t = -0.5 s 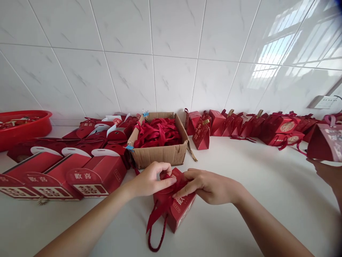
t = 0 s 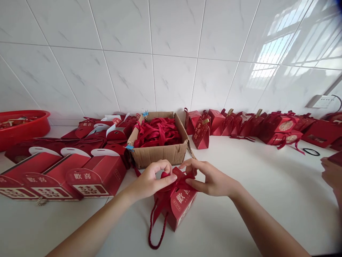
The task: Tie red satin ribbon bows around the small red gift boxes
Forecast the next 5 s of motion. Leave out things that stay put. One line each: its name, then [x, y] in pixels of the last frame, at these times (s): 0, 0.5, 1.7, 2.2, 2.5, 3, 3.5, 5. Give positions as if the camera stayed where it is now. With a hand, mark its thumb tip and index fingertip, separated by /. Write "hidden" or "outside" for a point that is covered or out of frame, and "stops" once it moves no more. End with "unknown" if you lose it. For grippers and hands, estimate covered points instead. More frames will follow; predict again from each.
red satin ribbon: [174, 184] [180, 183] [180, 186] [183, 186] [183, 187] [183, 187] [174, 193] [181, 189]
left hand: [176, 176]/[163, 178] [179, 179]/[162, 178] [182, 183]/[160, 182] [183, 185]/[164, 187] [183, 189]/[164, 187] [182, 190]/[162, 187] [173, 175]/[175, 186] [180, 183]/[171, 184]
right hand: [189, 182]/[179, 176] [189, 185]/[193, 180] [181, 169]/[194, 174] [183, 171]/[197, 174] [182, 167]/[199, 176] [183, 165]/[199, 173] [176, 202]/[176, 192] [194, 225]/[182, 226]

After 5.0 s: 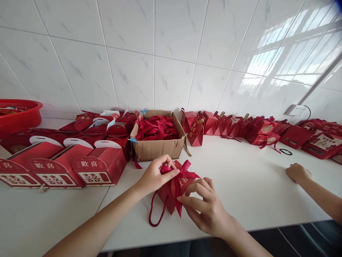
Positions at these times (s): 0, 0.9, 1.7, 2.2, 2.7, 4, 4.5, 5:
small red gift box: [176, 189] [175, 187] [218, 142] [218, 137] stops
red satin ribbon: [179, 175] [176, 173] [220, 135] [219, 130] stops
small red gift box: [100, 166] [100, 166] [100, 166] [100, 166] [105, 172] [169, 191] stops
red satin ribbon: hidden hidden hidden hidden hidden hidden [104, 200] [105, 220]
left hand: [179, 169]/[171, 170] [147, 197]/[145, 185] unknown
right hand: [190, 200]/[180, 200] [182, 205]/[201, 168] [212, 150]/[233, 142] [214, 151]/[213, 145] [203, 151]/[198, 151] [190, 172]/[184, 169] stops

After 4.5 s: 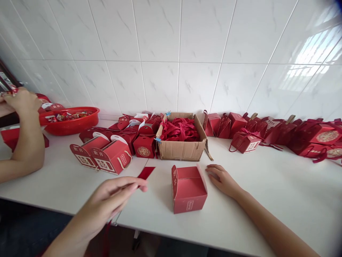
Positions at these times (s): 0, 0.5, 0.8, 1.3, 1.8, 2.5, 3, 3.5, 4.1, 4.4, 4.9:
red satin ribbon: [136, 184] [137, 200] [139, 198] [144, 192] [164, 181] [173, 186] [172, 199] [172, 199] [173, 199] [208, 167] [199, 171]
left hand: [140, 187]/[146, 187] [160, 180]/[165, 189] [162, 179]/[167, 189] [170, 173]/[168, 187] [177, 161]/[174, 162] [196, 159]/[192, 167] [200, 165]/[197, 173] [202, 165]/[199, 174] [204, 164]/[202, 172] [212, 172]/[207, 168] [176, 171]/[174, 164]
right hand: [211, 175]/[205, 171] [210, 175]/[205, 172] [210, 175]/[205, 171] [203, 166]/[198, 167] [192, 157]/[194, 164] [200, 190]/[192, 156] [200, 190]/[196, 160] [200, 192]/[196, 159] [208, 171]/[209, 182] [221, 159]/[222, 169] [258, 152]/[259, 158]

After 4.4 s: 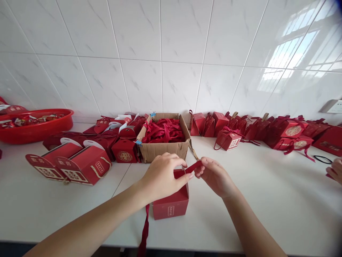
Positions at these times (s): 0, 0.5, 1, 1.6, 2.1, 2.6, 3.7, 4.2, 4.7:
small red gift box: [171, 198] [176, 190] stops
red satin ribbon: [190, 169] [182, 174] [170, 177] [170, 172] [172, 163] [179, 153] [174, 173] [174, 174] [174, 165]
left hand: [192, 174]/[189, 171] [155, 177]/[155, 169] [135, 201]/[136, 216] [115, 167]/[91, 185] [136, 122]/[139, 141] [165, 133]/[173, 132] [174, 128]/[168, 127] [168, 118]/[165, 123] [169, 115]/[167, 117]
right hand: [202, 160]/[203, 170] [236, 150]/[237, 156] [242, 150]/[243, 156] [241, 150]/[245, 155] [259, 117]/[260, 127] [240, 112]/[242, 108] [220, 106]/[235, 109] [218, 106]/[233, 108] [215, 106]/[227, 104]

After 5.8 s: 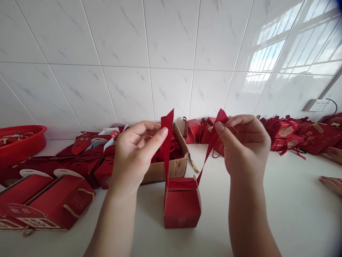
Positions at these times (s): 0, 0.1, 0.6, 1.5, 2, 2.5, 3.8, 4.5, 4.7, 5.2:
red satin ribbon: [182, 185] [181, 184] [182, 184] [179, 185] [193, 141] [189, 144] [180, 152] [181, 145] [184, 145] [179, 173]
left hand: [166, 131]/[165, 131] [166, 130]/[165, 132] [166, 130]/[165, 132] [174, 130]/[172, 132] [194, 142]/[187, 144] [187, 141]/[183, 137] [176, 141]/[180, 155] [180, 145]/[178, 145] [172, 141]/[171, 140] [131, 165]/[136, 166]
right hand: [217, 126]/[228, 127] [217, 125]/[228, 128] [215, 126]/[224, 129] [210, 130]/[220, 115] [196, 141]/[192, 128] [191, 143]/[188, 135] [191, 153]/[182, 157] [189, 149]/[181, 148] [203, 142]/[198, 139] [225, 170]/[222, 171]

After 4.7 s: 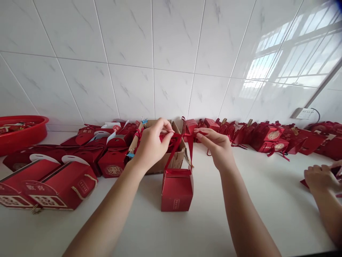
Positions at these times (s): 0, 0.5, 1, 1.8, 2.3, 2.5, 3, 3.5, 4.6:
red satin ribbon: [183, 137] [177, 161] [176, 177] [178, 178] [178, 179] [178, 178] [178, 177] [178, 179] [178, 180]
left hand: [173, 133]/[172, 132] [137, 151]/[141, 153] [121, 188]/[127, 191] [151, 186]/[152, 182] [176, 183]/[177, 176] [176, 183]/[176, 174] [169, 177]/[166, 184] [175, 183]/[174, 179] [175, 184]/[171, 181]
right hand: [198, 135]/[195, 133] [216, 160]/[214, 162] [225, 188]/[226, 193] [210, 184]/[207, 172] [184, 189]/[176, 171] [182, 192]/[175, 172] [189, 184]/[192, 176] [189, 181]/[191, 183] [189, 177]/[192, 181]

